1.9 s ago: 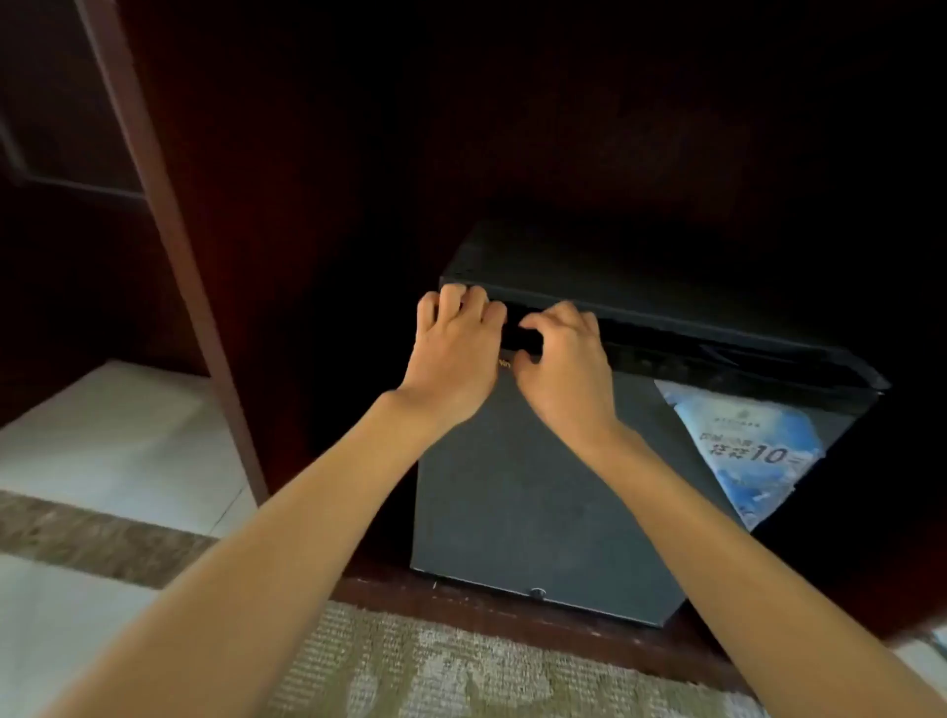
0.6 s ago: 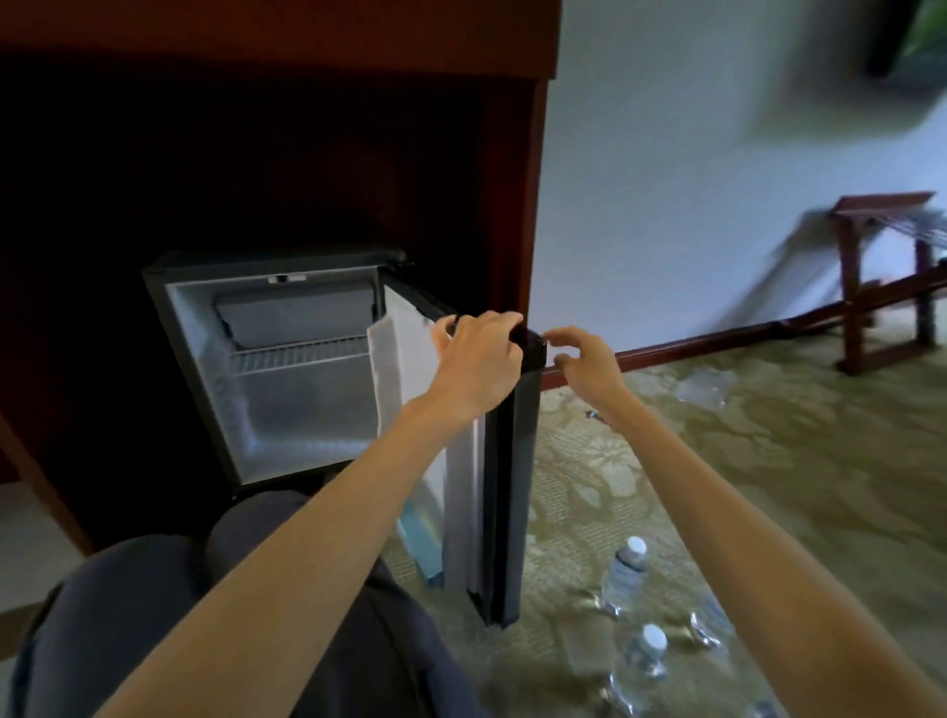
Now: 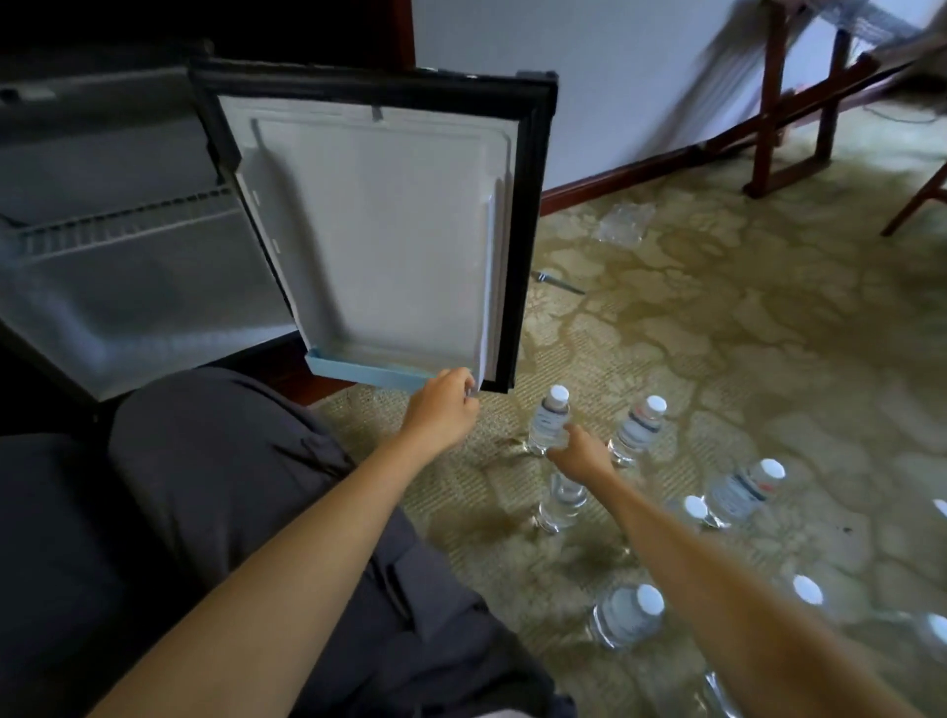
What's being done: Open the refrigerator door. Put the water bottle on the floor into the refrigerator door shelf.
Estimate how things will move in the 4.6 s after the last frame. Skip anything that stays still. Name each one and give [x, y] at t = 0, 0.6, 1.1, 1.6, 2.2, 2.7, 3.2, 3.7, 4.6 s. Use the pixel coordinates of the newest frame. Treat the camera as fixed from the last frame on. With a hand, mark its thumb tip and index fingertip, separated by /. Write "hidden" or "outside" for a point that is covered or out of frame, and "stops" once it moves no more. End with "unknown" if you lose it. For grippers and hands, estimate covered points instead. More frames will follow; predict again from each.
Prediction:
clear water bottle with white cap: [562, 496] [544, 485] [447, 346] [382, 282] [365, 273] [359, 295] stops
clear water bottle with white cap: [626, 614] [626, 614] [626, 614] [626, 614] [626, 614] [626, 614] [626, 614] [626, 614] [548, 516]
left hand: [465, 394]/[471, 389] [472, 434]/[472, 427] [464, 388]/[466, 344] [406, 295]/[389, 276] [332, 289]/[334, 285] [322, 294]/[332, 286] [378, 293]/[390, 287] [560, 494]/[568, 500] [534, 510]/[534, 470]
right hand: [545, 450]/[559, 431] [541, 465]/[551, 450] [444, 323]/[445, 305] [387, 350]/[392, 316] [353, 309]/[375, 278] [345, 327]/[371, 295] [403, 329]/[420, 303] [606, 535]/[640, 518] [551, 487]/[568, 470]

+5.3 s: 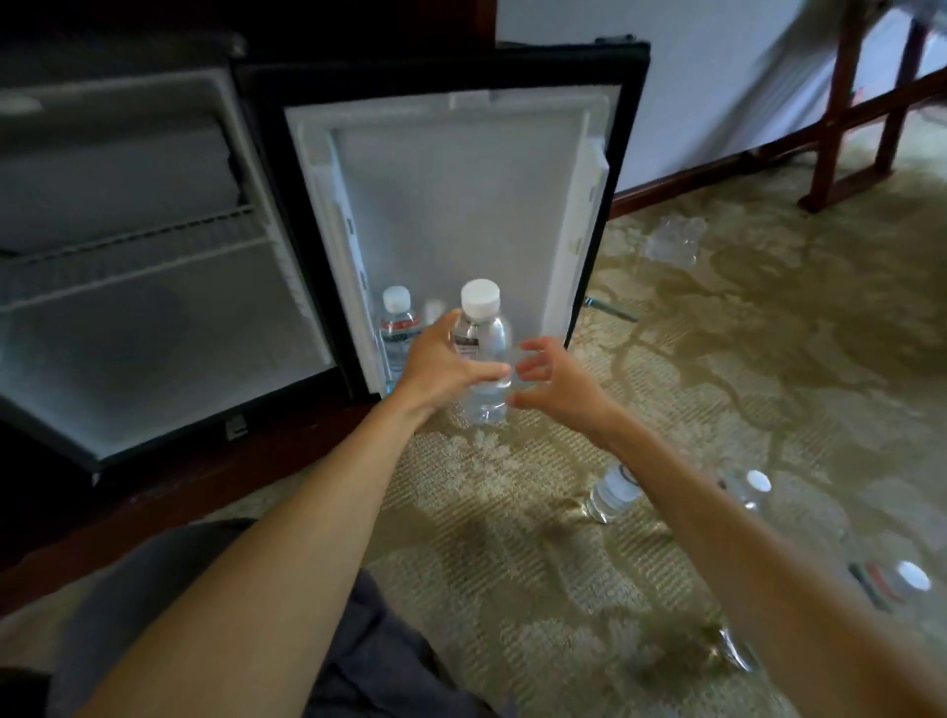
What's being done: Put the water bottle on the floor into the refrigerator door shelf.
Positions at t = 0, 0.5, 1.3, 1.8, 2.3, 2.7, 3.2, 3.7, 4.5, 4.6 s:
clear water bottle with white cap: [481, 352] [446, 312] [443, 337] [446, 327] stops
clear water bottle with white cap: [613, 493] [613, 493] [613, 493] [613, 493] [600, 504] [520, 440] [467, 374] [511, 318] [491, 325] [492, 324]
left hand: [523, 371]/[489, 322] [453, 325]/[431, 275] [392, 349]/[400, 280] [500, 427]/[543, 391] [503, 477]/[537, 424] [516, 481]/[518, 438] [496, 393]/[473, 354] [501, 336]/[483, 293] [444, 337]/[455, 337] [445, 337]/[455, 339]
right hand: [504, 401]/[518, 351] [440, 348]/[459, 309] [438, 366]/[460, 340] [610, 469]/[630, 433] [598, 485]/[604, 468] [523, 415]/[536, 403] [504, 398]/[498, 355] [485, 361]/[506, 325] [470, 369]/[493, 337] [466, 371]/[489, 338]

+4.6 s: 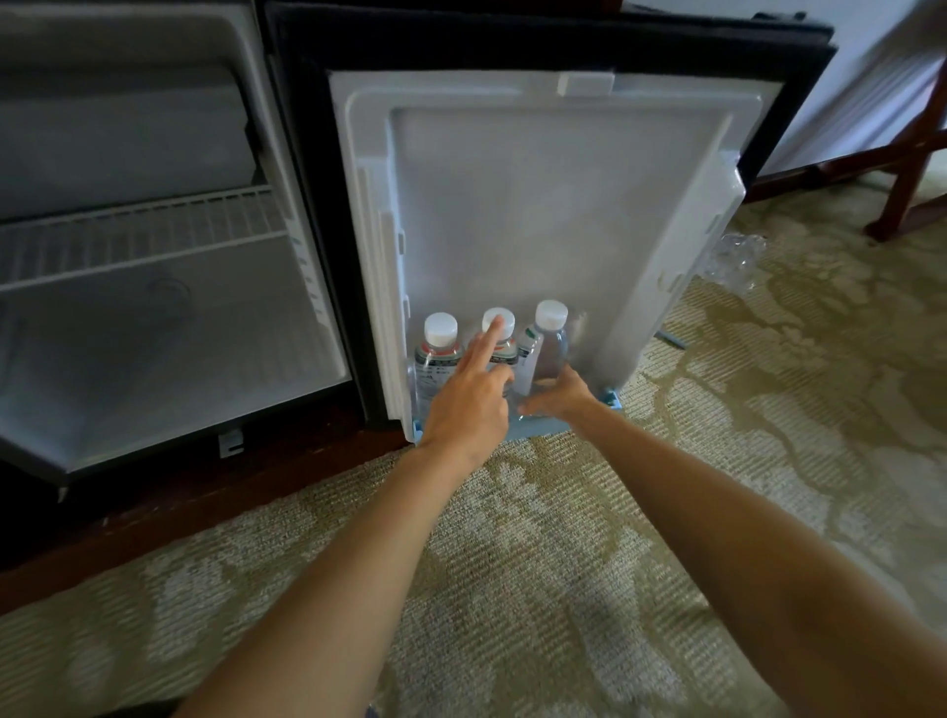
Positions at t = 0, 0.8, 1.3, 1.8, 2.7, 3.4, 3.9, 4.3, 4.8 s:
clear water bottle with white cap: outside outside outside outside [598, 445] [599, 343] [585, 356] [591, 365] [595, 371]
left hand: [496, 383]/[506, 384] [722, 605]/[714, 584] outside/[770, 696] outside/[738, 686] [631, 425]/[560, 390] [521, 365]/[564, 299] [515, 374]/[548, 308] [542, 403]/[555, 344] [768, 637]/[757, 620]
right hand: [508, 412]/[534, 371] [734, 640]/[718, 611] outside outside [558, 512]/[583, 443] [565, 372]/[602, 339] [547, 396]/[579, 367] [573, 406]/[601, 383] [829, 679]/[825, 636]

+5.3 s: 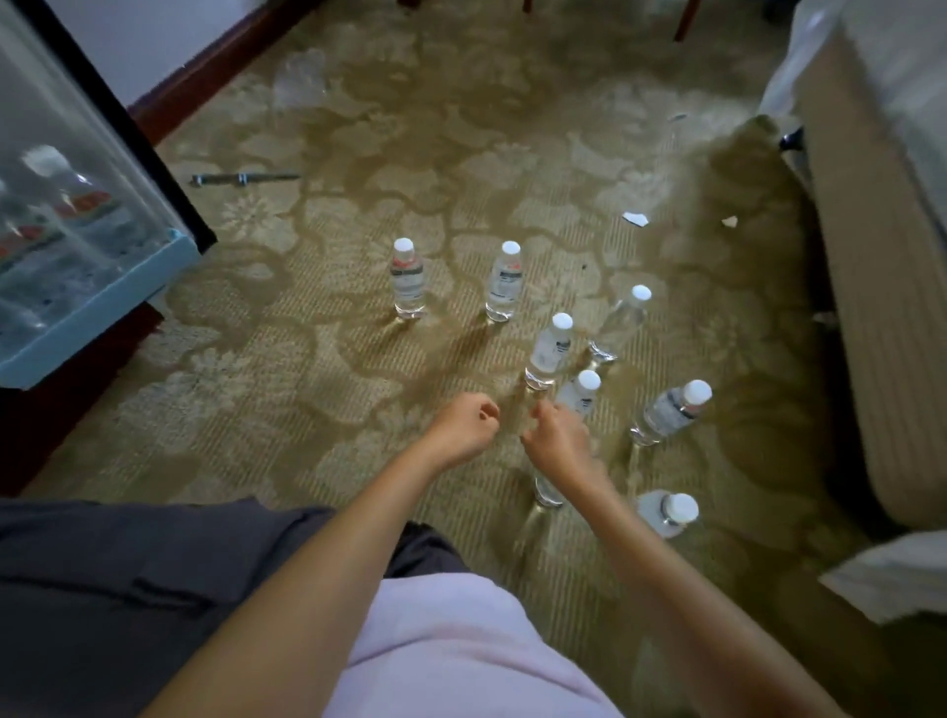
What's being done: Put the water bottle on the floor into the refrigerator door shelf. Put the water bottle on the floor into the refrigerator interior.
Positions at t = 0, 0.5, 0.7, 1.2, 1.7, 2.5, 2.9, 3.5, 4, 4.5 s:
clear water bottle with white cap: [550, 481] [558, 480] [538, 470] [302, 363] outside outside outside outside outside outside
left hand: [491, 416]/[498, 413] [486, 440]/[489, 439] [460, 435]/[457, 424] [327, 380]/[311, 320] outside outside outside outside outside outside
right hand: [529, 428]/[536, 416] [559, 457]/[564, 428] [522, 453]/[530, 434] [256, 335]/[267, 327] outside outside outside outside outside outside

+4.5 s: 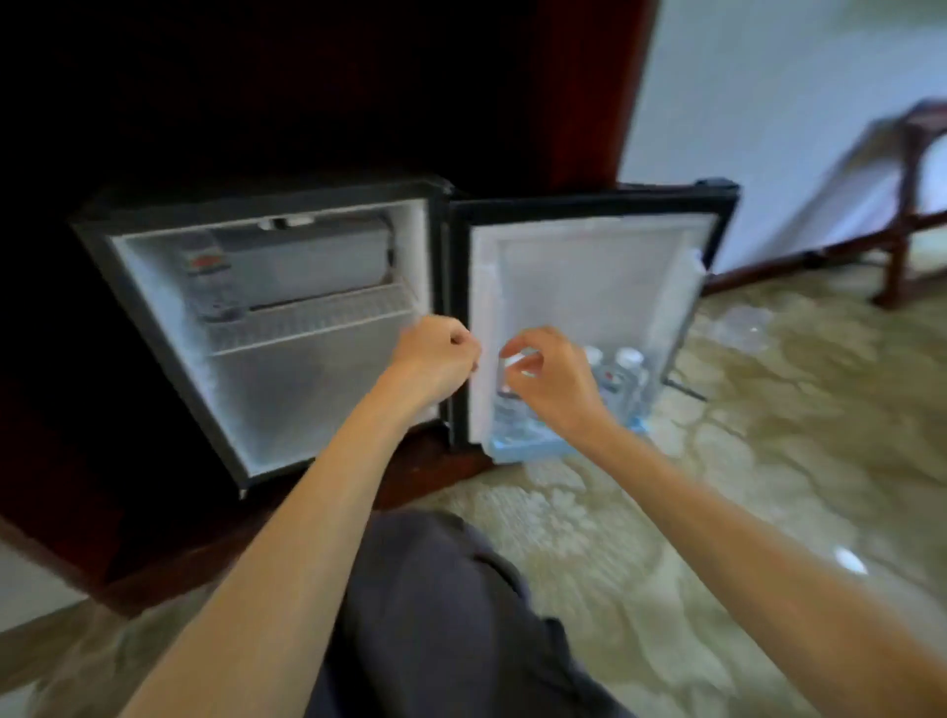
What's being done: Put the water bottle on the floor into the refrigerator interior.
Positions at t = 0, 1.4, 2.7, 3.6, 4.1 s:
clear water bottle with white cap: hidden outside [393, 354] [260, 268] [247, 266]
left hand: [472, 342]/[485, 363] outside [409, 333]/[388, 336] [221, 305]/[224, 297] [217, 306]/[220, 300]
right hand: [518, 368]/[501, 358] outside [392, 389]/[391, 340] [247, 281]/[259, 259] [235, 294]/[246, 255]

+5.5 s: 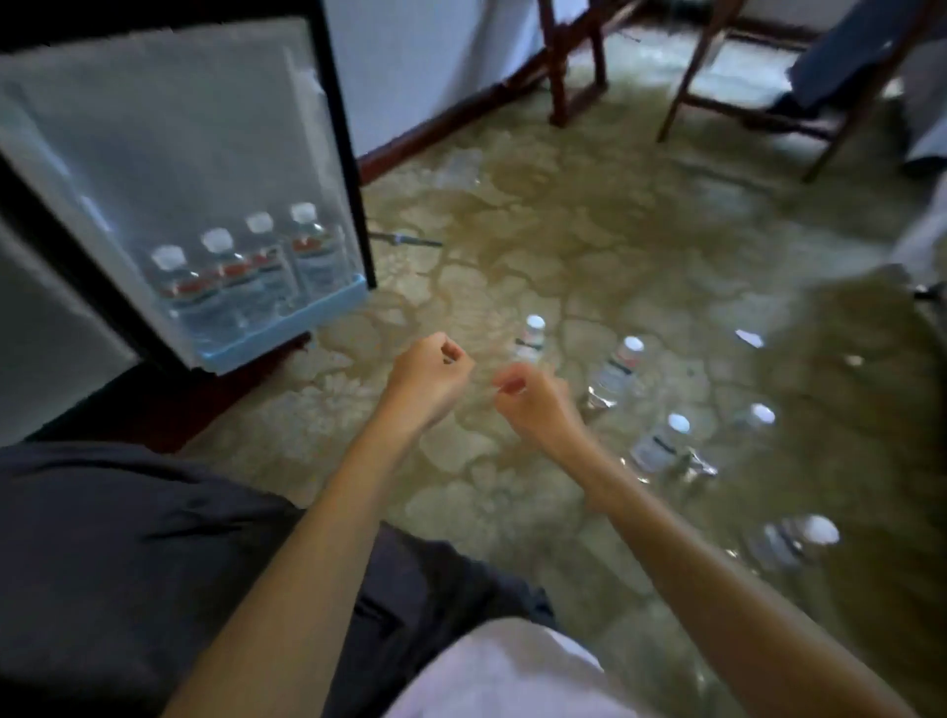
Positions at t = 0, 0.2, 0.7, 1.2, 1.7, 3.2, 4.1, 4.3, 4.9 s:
clear water bottle with white cap: hidden [794, 661] [778, 666] [750, 633] [536, 433] outside outside outside outside
left hand: [461, 363]/[469, 370] [605, 473]/[614, 477] [741, 617]/[731, 597] [675, 577]/[666, 556] [527, 478]/[532, 425] outside outside outside outside
right hand: [502, 397]/[492, 385] [631, 493]/[622, 485] [772, 649]/[809, 633] [722, 595]/[742, 584] [513, 409]/[526, 393] outside outside outside outside

